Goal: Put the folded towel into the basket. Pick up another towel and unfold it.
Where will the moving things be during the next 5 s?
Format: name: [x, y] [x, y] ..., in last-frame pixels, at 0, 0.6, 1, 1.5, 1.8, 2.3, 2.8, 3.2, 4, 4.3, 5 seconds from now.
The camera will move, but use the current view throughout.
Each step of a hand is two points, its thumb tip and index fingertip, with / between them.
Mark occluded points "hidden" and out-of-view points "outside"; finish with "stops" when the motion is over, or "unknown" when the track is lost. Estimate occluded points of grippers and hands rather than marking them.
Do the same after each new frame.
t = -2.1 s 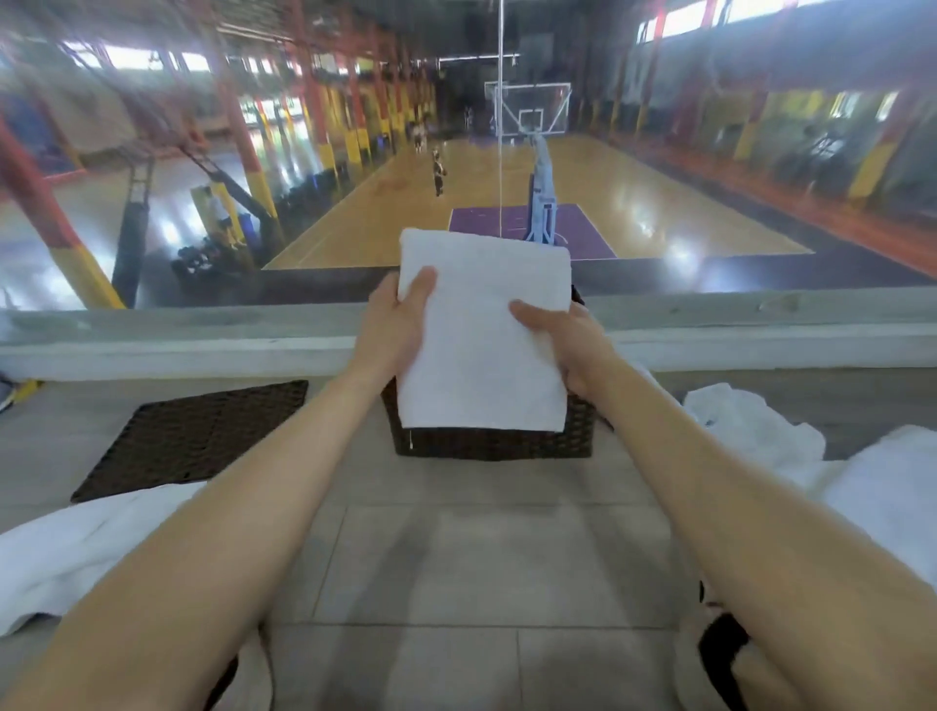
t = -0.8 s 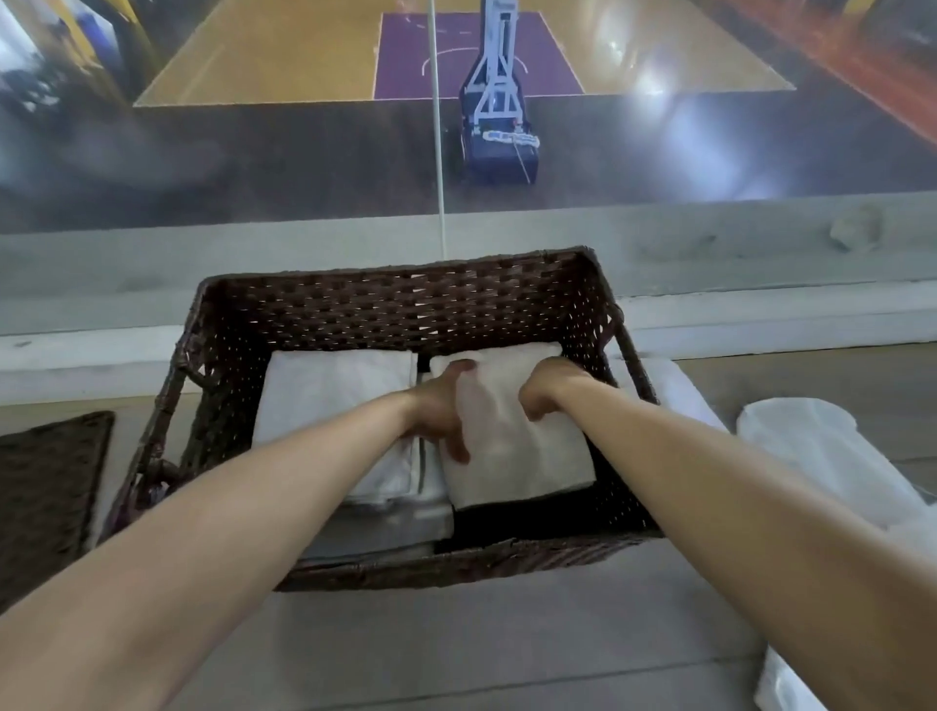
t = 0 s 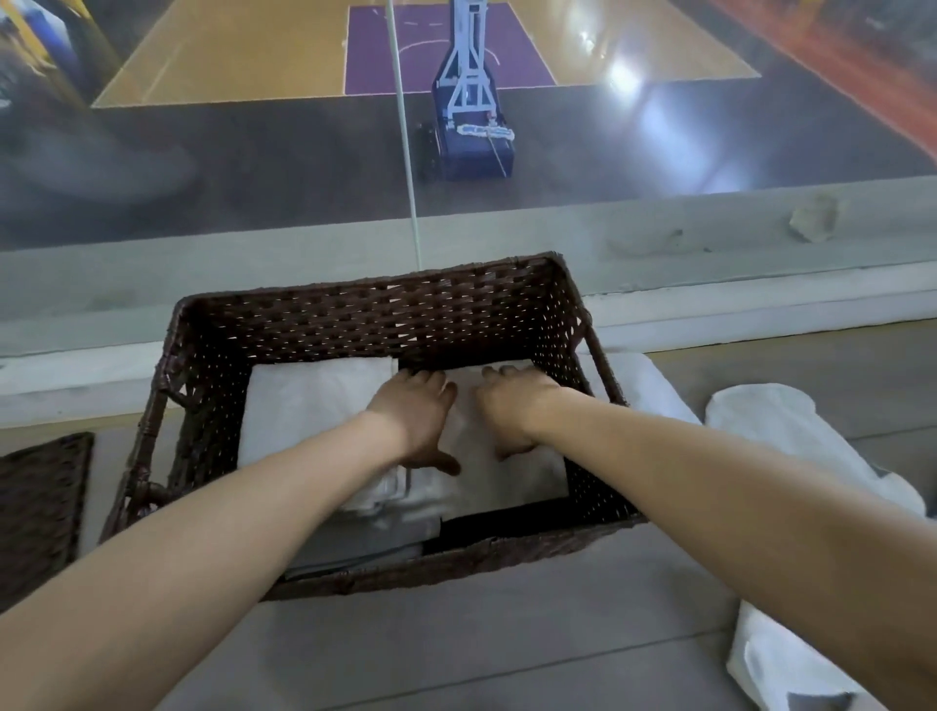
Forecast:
white towel: [495, 447] [470, 441] [470, 441] [470, 441] hidden hidden hidden hidden hidden hidden hidden
white towel: [644, 384] [644, 384] [634, 424] [792, 533] hidden hidden hidden outside outside outside outside
left hand: [467, 471]/[448, 384] [681, 472]/[637, 400] [678, 477]/[635, 409] [714, 561]/[698, 438] unknown
right hand: [497, 454]/[484, 393] [662, 495]/[684, 432] [637, 498]/[630, 467] [920, 561]/[909, 532] unknown

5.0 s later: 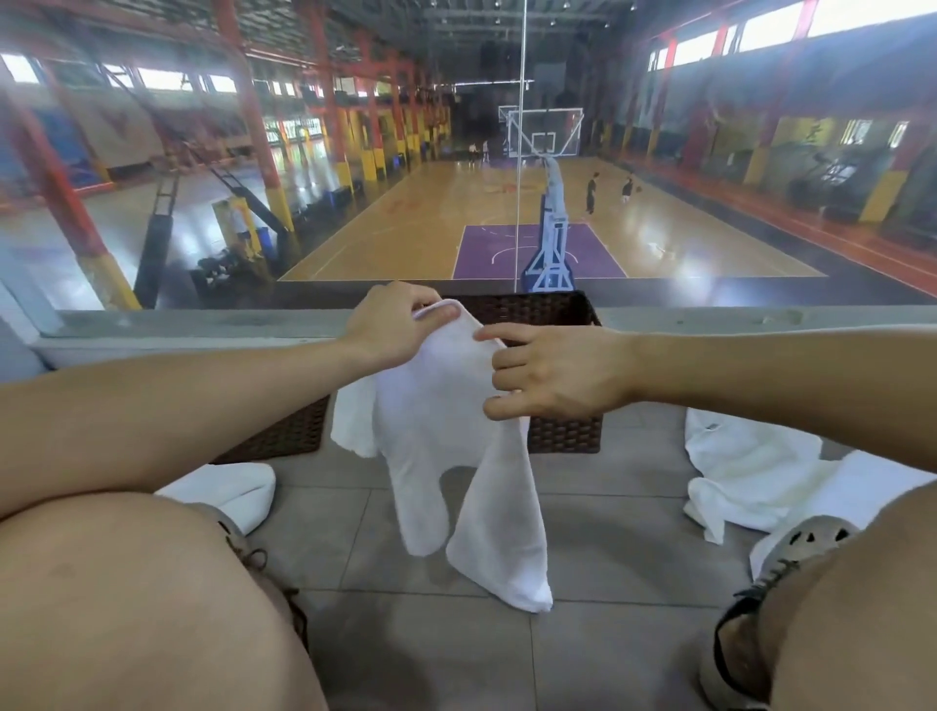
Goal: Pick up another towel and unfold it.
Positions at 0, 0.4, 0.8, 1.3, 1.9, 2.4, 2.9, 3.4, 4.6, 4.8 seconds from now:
white towel: [454, 432] [519, 490] [500, 454] [493, 420] [508, 455] [515, 435] [502, 463] [444, 449] [452, 444] [390, 452]
left hand: [456, 300]/[434, 330] [446, 336]/[443, 324] [442, 336]/[464, 346] [419, 344]/[456, 351] [520, 360]/[489, 377] [443, 391]/[421, 380] [370, 417]/[358, 424] [360, 382]/[339, 396] [352, 357]/[337, 364] [358, 363]/[359, 371]
right hand: [510, 376]/[497, 389] [490, 387]/[515, 360] [514, 342]/[550, 359] [563, 351]/[574, 354] [515, 344]/[520, 333] [565, 341]/[568, 335] [592, 336]/[591, 339] [580, 386]/[578, 388] [588, 368]/[578, 376] [567, 391]/[566, 387]

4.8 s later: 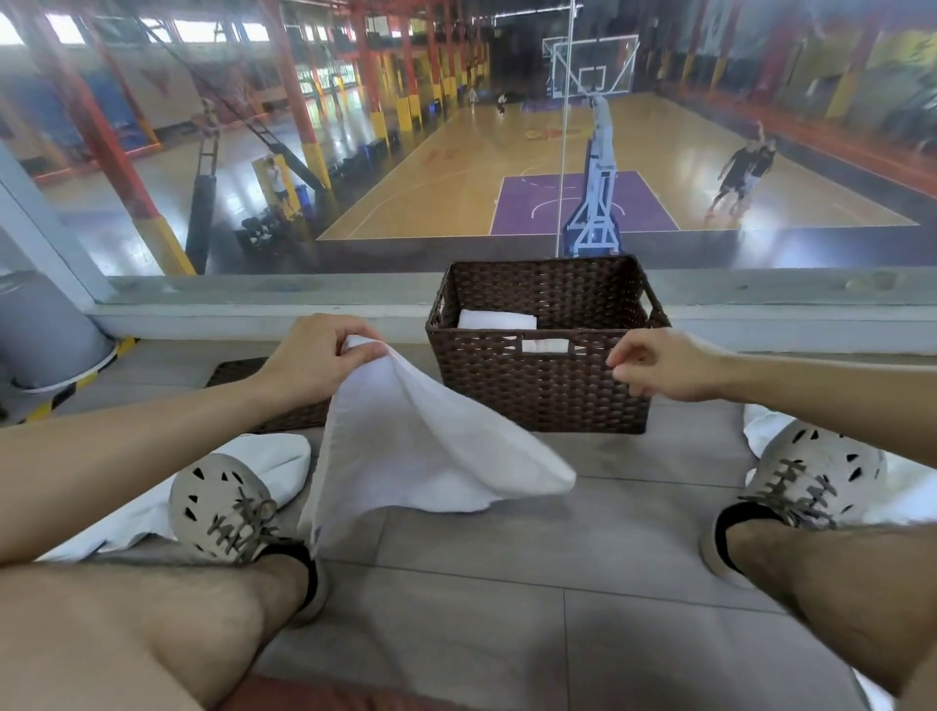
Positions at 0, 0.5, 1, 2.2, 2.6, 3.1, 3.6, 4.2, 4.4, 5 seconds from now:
white towel: [417, 440] [437, 431] [487, 402] [479, 399] [500, 384] [455, 386] [491, 405] [449, 404] [449, 402] [522, 513]
left hand: [383, 345]/[385, 354] [441, 303]/[433, 314] [383, 314]/[379, 308] [437, 307]/[430, 326] [479, 345]/[465, 313] [428, 323]/[434, 316] [425, 328]/[431, 324] [416, 334]/[403, 282] [414, 439]/[437, 393] [405, 464]/[410, 443]
right hand: [613, 377]/[613, 372] [427, 412]/[481, 414] [547, 336]/[530, 300] [512, 336]/[552, 340] [510, 313]/[538, 321] [539, 357]/[548, 356] [536, 320]/[557, 330] [445, 336]/[457, 335] [431, 321]/[446, 321] [604, 489]/[610, 503]

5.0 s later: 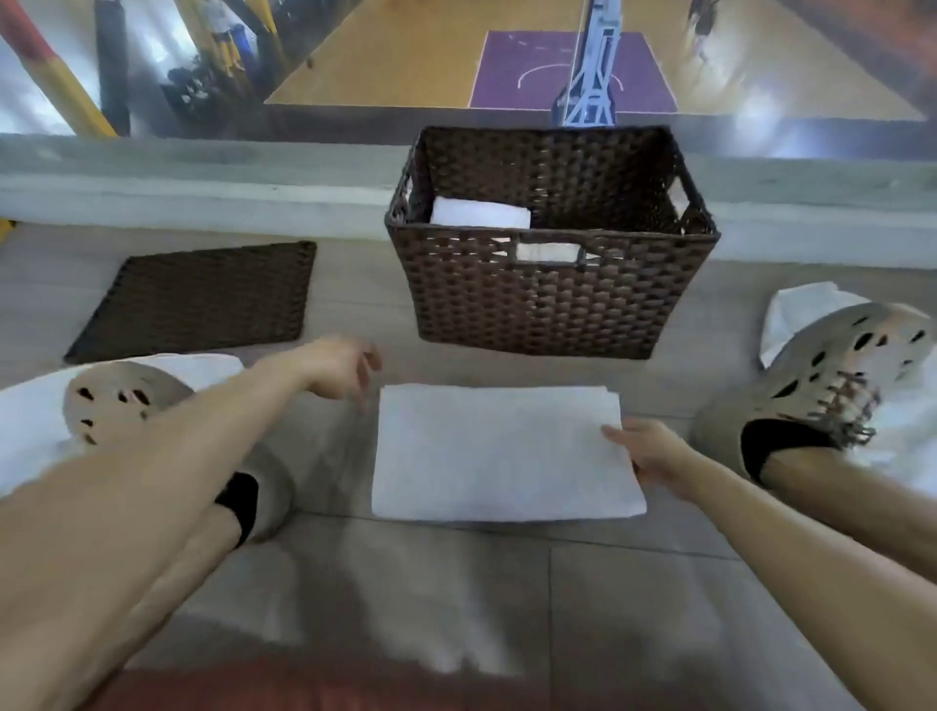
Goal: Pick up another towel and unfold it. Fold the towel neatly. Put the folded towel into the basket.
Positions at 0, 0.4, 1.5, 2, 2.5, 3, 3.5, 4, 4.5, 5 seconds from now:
white towel: [504, 452] [514, 468] [444, 454] [467, 423] [531, 384] [631, 84] [589, 203] [583, 251] [613, 230] [613, 230]
white towel: [802, 314] [802, 314] [802, 314] [802, 314] [802, 314] [802, 314] [802, 314] [802, 314] [802, 314] [802, 431]
left hand: [364, 400]/[370, 372] [521, 487]/[513, 440] [419, 479]/[407, 444] [455, 382]/[445, 374] [474, 186]/[451, 187] [560, 23]/[554, 33] [557, 214]/[531, 190] [565, 276]/[568, 235] [632, 208]/[625, 194] [793, 262]/[784, 248]
right hand: [602, 430]/[606, 443] [603, 482]/[618, 485] [450, 482]/[473, 486] [524, 407]/[522, 345] [633, 173]/[638, 168] outside [610, 193]/[617, 205] [609, 264]/[602, 248] [701, 122]/[679, 131] [760, 423]/[824, 398]

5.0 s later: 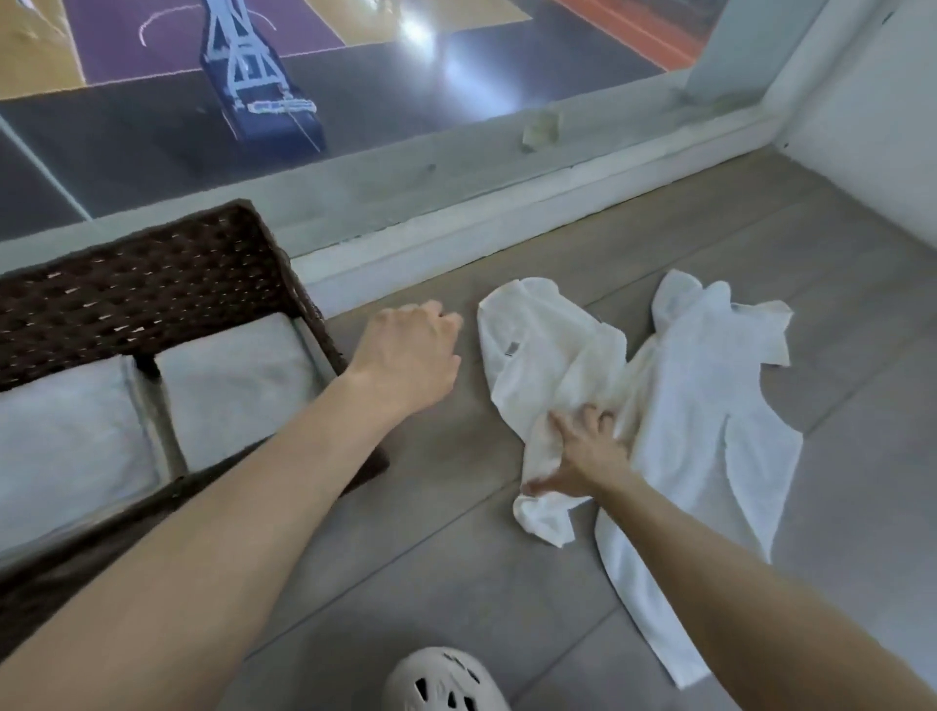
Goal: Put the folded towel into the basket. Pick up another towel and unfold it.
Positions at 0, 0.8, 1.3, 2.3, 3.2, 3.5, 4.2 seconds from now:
white towel: [556, 388] [502, 344] [429, 378] [170, 492] [185, 693] outside [218, 669]
white towel: [710, 440] [718, 690] outside hidden hidden hidden hidden
left hand: [464, 343]/[451, 321] [650, 618]/[518, 465] [248, 309]/[288, 256] unknown
right hand: [519, 482]/[556, 408] [620, 419]/[634, 353] [588, 441]/[559, 379] unknown

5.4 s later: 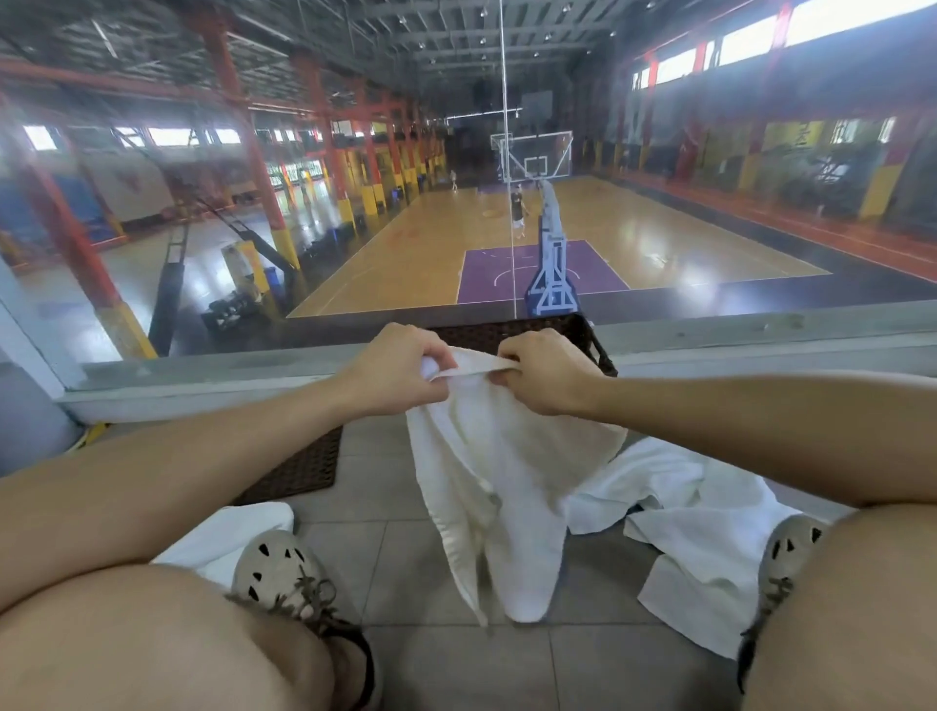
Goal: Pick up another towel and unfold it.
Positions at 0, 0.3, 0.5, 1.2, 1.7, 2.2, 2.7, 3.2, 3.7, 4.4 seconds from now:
white towel: [501, 462] [568, 471] [540, 459] [523, 466] [508, 467] [539, 451] [510, 472] [505, 460] [540, 454] [532, 466]
left hand: [441, 387]/[451, 379] [427, 418]/[400, 422] [424, 361]/[416, 375] [438, 362]/[427, 360] [421, 364]/[407, 359] [425, 352]/[415, 345] [425, 359]/[430, 347] [441, 339]/[476, 355] [525, 402]/[489, 369] [486, 386]/[476, 396]
right hand: [494, 372]/[508, 379] [518, 337]/[538, 349] [544, 342]/[570, 348] [592, 342]/[573, 333] [583, 361]/[583, 358] [582, 325]/[596, 336] [589, 381]/[590, 395] [536, 398]/[569, 425] [554, 362]/[537, 382] [571, 361]/[579, 373]

